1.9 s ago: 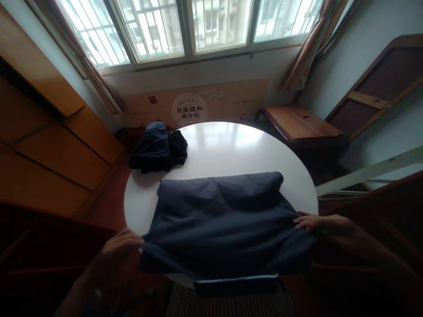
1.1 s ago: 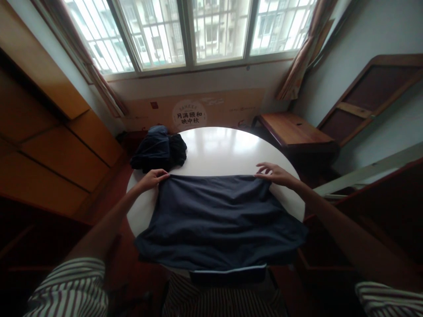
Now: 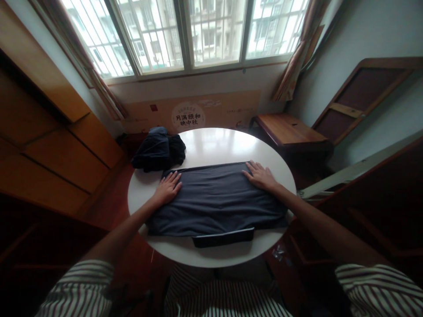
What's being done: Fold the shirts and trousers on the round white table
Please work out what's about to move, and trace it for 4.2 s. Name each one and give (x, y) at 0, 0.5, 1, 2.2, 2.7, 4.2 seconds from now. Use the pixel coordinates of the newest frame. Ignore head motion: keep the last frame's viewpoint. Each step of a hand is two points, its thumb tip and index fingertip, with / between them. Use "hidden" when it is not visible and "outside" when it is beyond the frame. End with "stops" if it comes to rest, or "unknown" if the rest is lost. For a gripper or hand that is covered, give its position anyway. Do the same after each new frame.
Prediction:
left hand: (181, 184)/(182, 177) (162, 214)/(157, 213) (156, 213)/(154, 210) (190, 190)/(188, 180) (181, 173)/(183, 170) (168, 174)/(165, 177)
right hand: (243, 172)/(246, 164) (270, 200)/(272, 201) (265, 195)/(267, 191) (230, 177)/(233, 168) (222, 182)/(222, 175) (156, 241)/(159, 225)

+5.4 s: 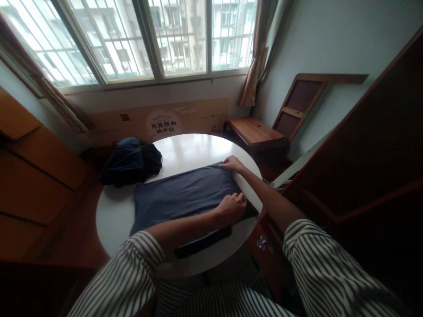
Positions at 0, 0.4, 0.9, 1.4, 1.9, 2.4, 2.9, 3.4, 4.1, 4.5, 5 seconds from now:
dark gray-blue polo shirt: (190, 203) (188, 205) (195, 210) (191, 211) (206, 209) (219, 197) (219, 202) stops
left hand: (244, 208)/(243, 204) (246, 213)/(249, 213) (194, 190)/(195, 187) (144, 210)/(137, 208) (205, 186)/(198, 170) (241, 219)/(240, 212) (199, 171)/(201, 168) (193, 170)/(194, 170) (199, 170)/(197, 172) (197, 169)/(196, 172) (197, 175)/(192, 173)
right hand: (221, 165)/(223, 166) (222, 161)/(222, 162) (205, 177)/(204, 170) (183, 201)/(180, 195) (187, 168)/(183, 174) (216, 161)/(217, 165) (228, 199)/(236, 170) (247, 203)/(246, 181) (218, 169)/(221, 166) (221, 163)/(223, 164) (218, 169)/(220, 164)

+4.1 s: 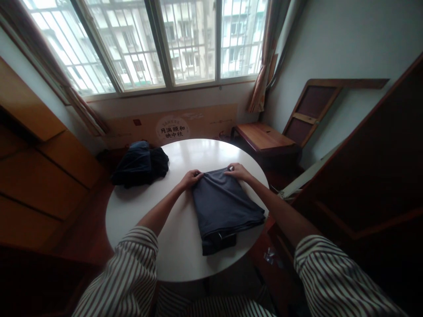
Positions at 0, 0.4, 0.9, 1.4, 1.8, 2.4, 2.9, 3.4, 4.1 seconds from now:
dark gray-blue polo shirt: (225, 209) (225, 207) (225, 208) (207, 167) (195, 164) (197, 200) (200, 203) stops
left hand: (204, 174)/(202, 176) (203, 173)/(201, 176) (202, 179)/(197, 177) (188, 140)/(187, 143) (178, 187)/(183, 184) (177, 195)/(177, 199) (180, 175)/(178, 178) (176, 172)/(177, 173) (177, 174)/(177, 172)
right hand: (223, 174)/(226, 171) (227, 168)/(228, 169) (223, 174)/(225, 169) (221, 139)/(222, 138) (225, 178)/(218, 179) (215, 190)/(217, 194) (206, 177)/(210, 178) (206, 172)/(209, 166) (212, 178)/(207, 166)

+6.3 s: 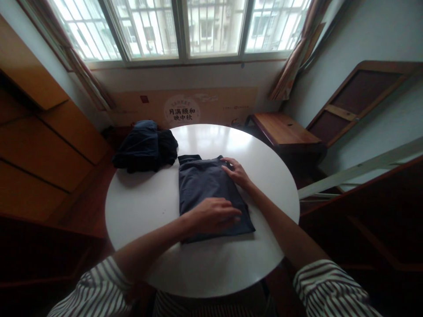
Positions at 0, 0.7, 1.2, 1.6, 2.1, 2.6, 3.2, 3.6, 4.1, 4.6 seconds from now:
dark gray-blue polo shirt: (213, 194) (212, 200) (212, 199) (210, 197) (209, 198) (211, 198) (209, 214) (202, 195) (200, 193) (198, 187)
left hand: (236, 219)/(240, 213) (193, 172)/(188, 160) (184, 164)/(186, 158) (182, 203)/(189, 200) (180, 236)/(188, 231) (171, 230)/(189, 230) (184, 242)/(188, 238) (171, 185)/(176, 186) (170, 176)/(171, 176) (172, 169)/(170, 170)
right hand: (222, 167)/(220, 161) (221, 169)/(219, 161) (222, 170)/(219, 164) (223, 182)/(223, 171) (242, 215)/(238, 193) (245, 238)/(235, 221) (251, 265)/(238, 245) (231, 184)/(223, 181) (222, 188)/(222, 192) (218, 171)/(220, 171)

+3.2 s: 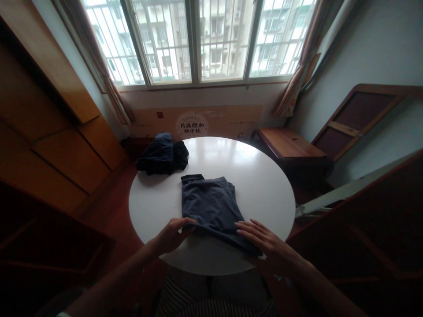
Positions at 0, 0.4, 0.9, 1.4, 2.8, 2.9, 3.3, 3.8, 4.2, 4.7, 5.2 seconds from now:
dark gray-blue polo shirt: (214, 210) (209, 193) (207, 192) (206, 189) (217, 205) (217, 206) (219, 210) (220, 215) (211, 212) (214, 211) (218, 201)
left hand: (193, 229)/(196, 228) (184, 183)/(187, 185) (184, 176)/(183, 177) (184, 172)/(182, 173) (175, 162)/(180, 168) (183, 174)/(186, 178) (209, 186)/(198, 176) (212, 181)/(209, 180) (200, 181)/(196, 176) (200, 224)/(196, 222) (203, 216)/(198, 209)
right hand: (249, 255)/(238, 236) (233, 185)/(227, 184) (226, 188)/(226, 193) (222, 176)/(225, 177) unknown

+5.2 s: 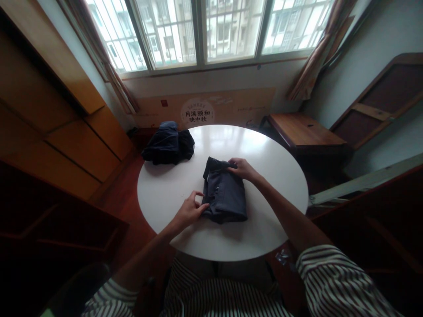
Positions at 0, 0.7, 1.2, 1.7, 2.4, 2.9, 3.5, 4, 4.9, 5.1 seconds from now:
dark gray-blue polo shirt: (225, 191) (223, 197) (224, 200) (224, 195) (223, 199) (225, 162) (219, 185) (219, 192) (220, 193) (218, 188)
left hand: (210, 206)/(205, 199) (215, 165)/(214, 167) (216, 168)/(219, 164) unknown
right hand: (227, 169)/(226, 165) (217, 172)/(216, 170) (218, 172)/(216, 167) (233, 171)/(240, 175) (228, 177)/(227, 166) (230, 150)/(227, 142) (245, 190)/(233, 187) (212, 175)/(211, 167) (204, 170)/(203, 168) (202, 195)/(207, 194)

